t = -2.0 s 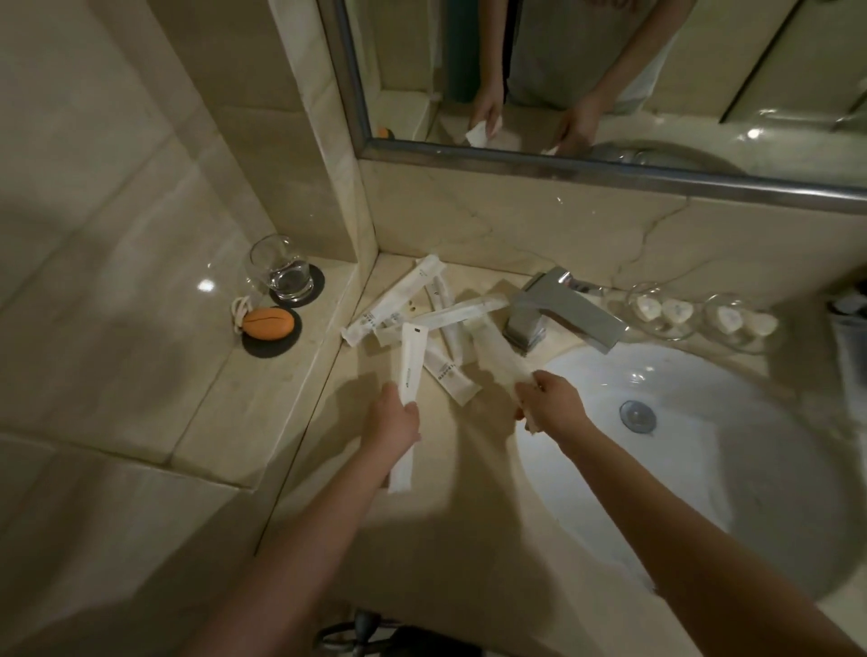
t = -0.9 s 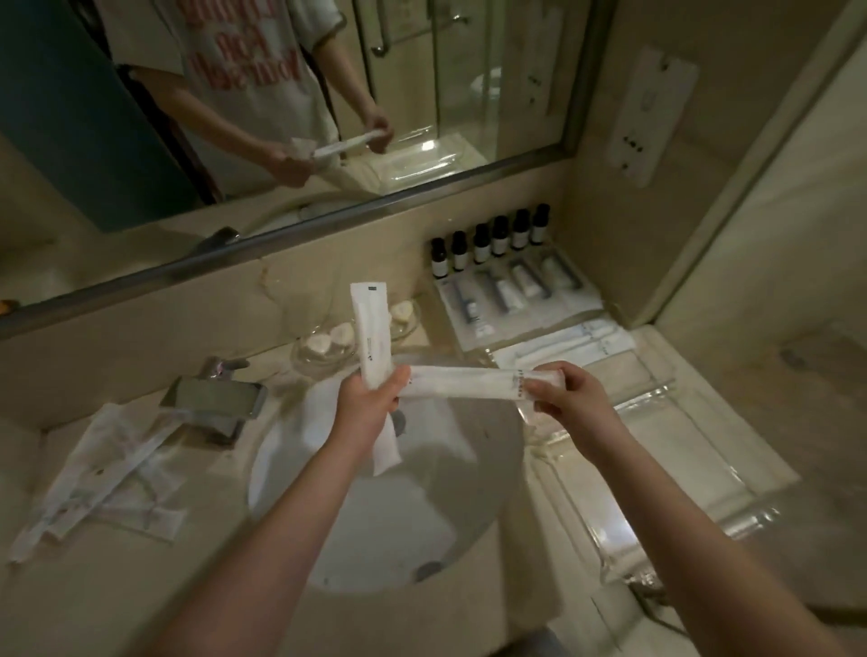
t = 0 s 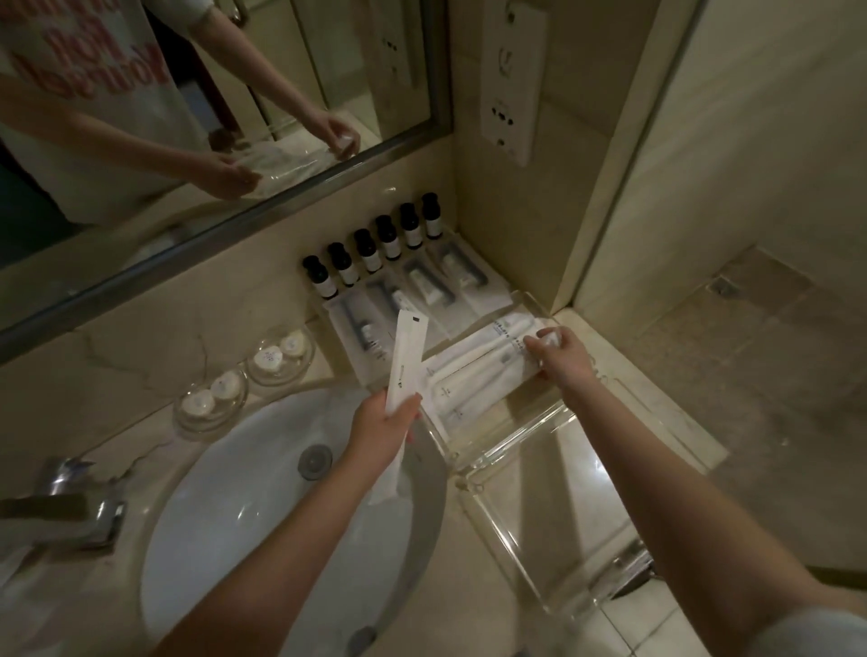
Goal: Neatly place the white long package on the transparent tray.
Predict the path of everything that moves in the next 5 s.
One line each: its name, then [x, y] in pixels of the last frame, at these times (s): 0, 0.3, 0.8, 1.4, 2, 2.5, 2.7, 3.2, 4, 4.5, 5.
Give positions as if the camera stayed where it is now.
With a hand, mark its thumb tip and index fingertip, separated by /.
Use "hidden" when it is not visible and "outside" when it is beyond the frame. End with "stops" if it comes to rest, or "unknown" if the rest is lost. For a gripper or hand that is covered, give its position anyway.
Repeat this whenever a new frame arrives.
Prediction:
long white sachet: [400, 402] [404, 401] [408, 405] [452, 353] [472, 345] [514, 384] [504, 398] [500, 401] [548, 370] stops
left hand: [415, 395]/[417, 409] [420, 392]/[422, 407] [425, 398]/[426, 409] [428, 357]/[414, 370] [477, 358]/[478, 347] [486, 406]/[484, 385] [481, 433]/[481, 406] [489, 445]/[484, 421] [376, 433]/[370, 397] outside/[75, 621] outside
right hand: [523, 338]/[533, 338] [529, 363]/[550, 339] [548, 356]/[561, 344] [494, 315]/[496, 317] [536, 370]/[527, 357] [565, 319]/[574, 317] [548, 338]/[552, 339] [536, 383]/[539, 375] [444, 412]/[445, 373] [148, 622]/[148, 584] outside

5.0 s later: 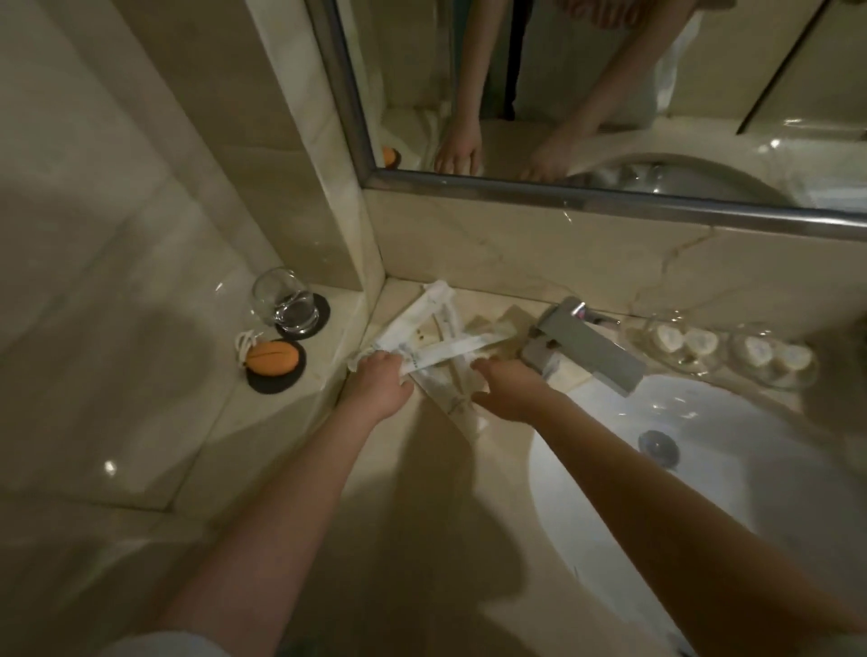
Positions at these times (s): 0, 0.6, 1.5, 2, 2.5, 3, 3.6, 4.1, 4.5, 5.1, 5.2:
long white sachet: [447, 350] [434, 347] [500, 296] [771, 482] outside outside outside stops
long white sachet: [404, 325] [409, 321] [418, 301] [639, 401] outside outside outside outside outside outside outside
left hand: [411, 381]/[400, 362] [384, 322]/[384, 312] [416, 307]/[414, 320] [660, 417]/[652, 423] outside outside outside outside outside outside outside
right hand: [471, 394]/[473, 360] [444, 342]/[448, 337] [492, 285]/[484, 283] [766, 454]/[750, 454] outside outside outside outside outside outside outside

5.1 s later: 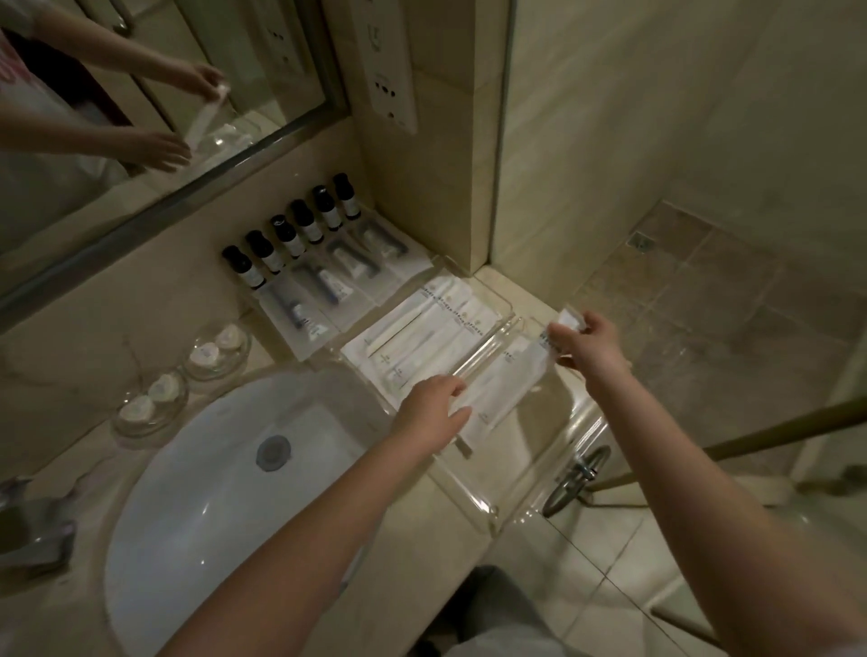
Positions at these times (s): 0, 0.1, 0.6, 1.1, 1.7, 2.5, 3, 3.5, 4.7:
long white sachet: [515, 379] [508, 389] [503, 400] [493, 408] [500, 407] stops
long white sachet: outside outside outside outside outside outside outside outside [416, 402]
long white sachet: outside outside outside outside outside outside outside outside [327, 449]
left hand: [470, 404]/[464, 382] [475, 423]/[470, 394] [473, 451]/[478, 420] [463, 445]/[469, 412] [122, 585]/[124, 558] outside outside outside [344, 403]/[337, 402]
right hand: [549, 326]/[557, 318] [540, 345]/[549, 337] [532, 374]/[542, 350] [514, 382]/[527, 351] [215, 543]/[209, 506] outside outside outside [477, 401]/[489, 383]

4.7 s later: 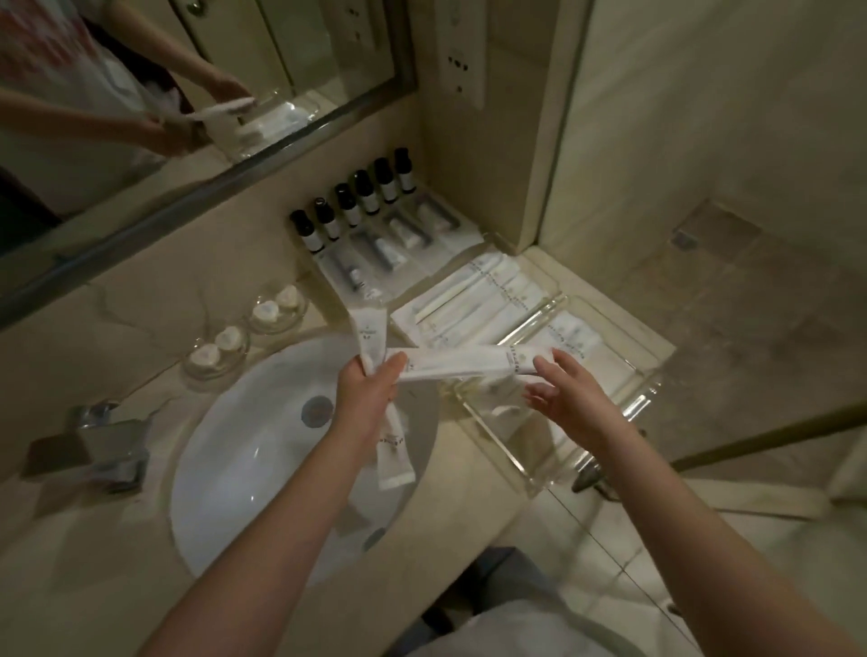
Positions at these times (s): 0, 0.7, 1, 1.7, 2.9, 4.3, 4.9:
long white sachet: [467, 362] [586, 386] [573, 393] [567, 399] [607, 364] stops
long white sachet: [382, 398] [473, 386] [476, 384] [496, 377] [502, 320] [587, 418] [580, 417]
left hand: [402, 356]/[394, 355] [482, 351]/[487, 363] [484, 353]/[490, 367] [505, 341]/[513, 346] [487, 318]/[493, 330] [539, 421]/[548, 384] [548, 429]/[535, 378]
right hand: [526, 364]/[536, 351] [606, 350]/[618, 334] [597, 366]/[615, 345] [575, 371]/[599, 353] [518, 383]/[523, 380] [577, 421]/[598, 369] [572, 402]/[582, 342]

